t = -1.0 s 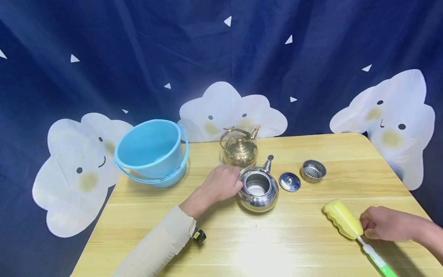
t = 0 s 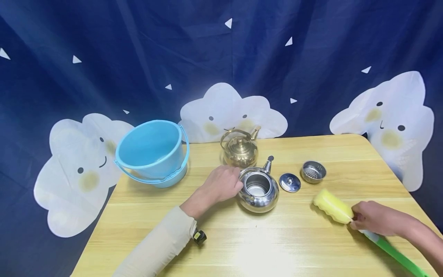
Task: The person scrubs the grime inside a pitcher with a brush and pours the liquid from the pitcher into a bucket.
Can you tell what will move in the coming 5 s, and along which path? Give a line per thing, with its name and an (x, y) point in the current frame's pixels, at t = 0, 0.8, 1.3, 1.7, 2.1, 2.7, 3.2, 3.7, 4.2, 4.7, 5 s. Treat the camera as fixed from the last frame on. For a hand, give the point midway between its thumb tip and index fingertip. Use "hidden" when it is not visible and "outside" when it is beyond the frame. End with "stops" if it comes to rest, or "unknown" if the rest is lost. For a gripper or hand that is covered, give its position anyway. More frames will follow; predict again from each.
yellow sponge brush with green handle: (342, 213) (320, 187) (307, 176) (294, 171) (281, 172) (273, 179) (272, 182) (272, 183) (269, 184) (267, 182) (266, 182)
right hand: (354, 224) (333, 196) (323, 183) (313, 177) (300, 175) (294, 175) (294, 174) (296, 175) (290, 175) stops

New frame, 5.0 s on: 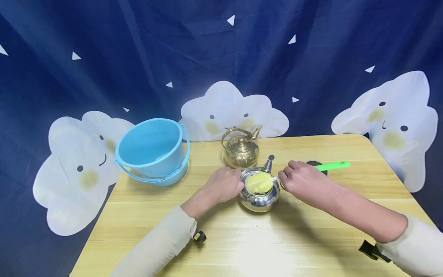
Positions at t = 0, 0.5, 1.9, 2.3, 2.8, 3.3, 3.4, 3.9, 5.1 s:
right hand: (291, 176) (289, 171) (290, 182) (290, 172) (293, 177) (296, 180) (296, 180) (285, 186) (281, 185)

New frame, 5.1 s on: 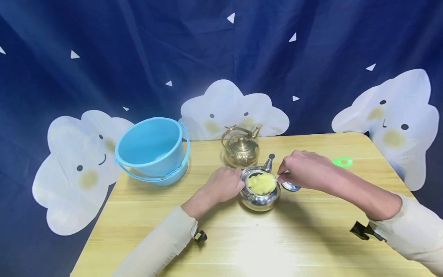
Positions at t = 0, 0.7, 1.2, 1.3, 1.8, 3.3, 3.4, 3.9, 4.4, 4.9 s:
yellow sponge brush with green handle: (269, 182) (271, 179) (274, 177) (274, 175) (278, 173) (302, 184) (305, 186) (310, 193) (311, 200) (311, 200)
right hand: (282, 184) (282, 179) (288, 177) (289, 176) (294, 175) (316, 188) (317, 190) (321, 199) (322, 205) (322, 204)

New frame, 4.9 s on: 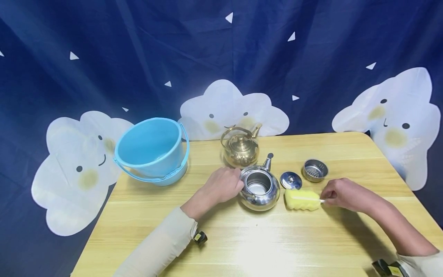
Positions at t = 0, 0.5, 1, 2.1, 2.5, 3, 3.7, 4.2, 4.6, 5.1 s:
silver steel pitcher: (260, 190) (260, 190) (259, 190) (260, 190) (259, 190) (259, 189) (258, 189) (257, 189) (248, 184) (234, 175)
left hand: (236, 182) (237, 182) (237, 182) (236, 182) (236, 181) (238, 181) (240, 177) (241, 182) (233, 177) (218, 162)
right hand: (322, 205) (313, 188) (299, 178) (276, 160) (270, 160) (268, 160) (268, 161) (268, 161) (265, 158) (258, 150)

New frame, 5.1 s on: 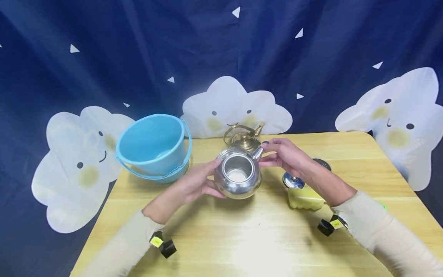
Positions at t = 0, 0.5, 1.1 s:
silver steel pitcher: (238, 174) (221, 151) hidden
left hand: (222, 161) (205, 143) unknown
right hand: (263, 149) (248, 127) unknown

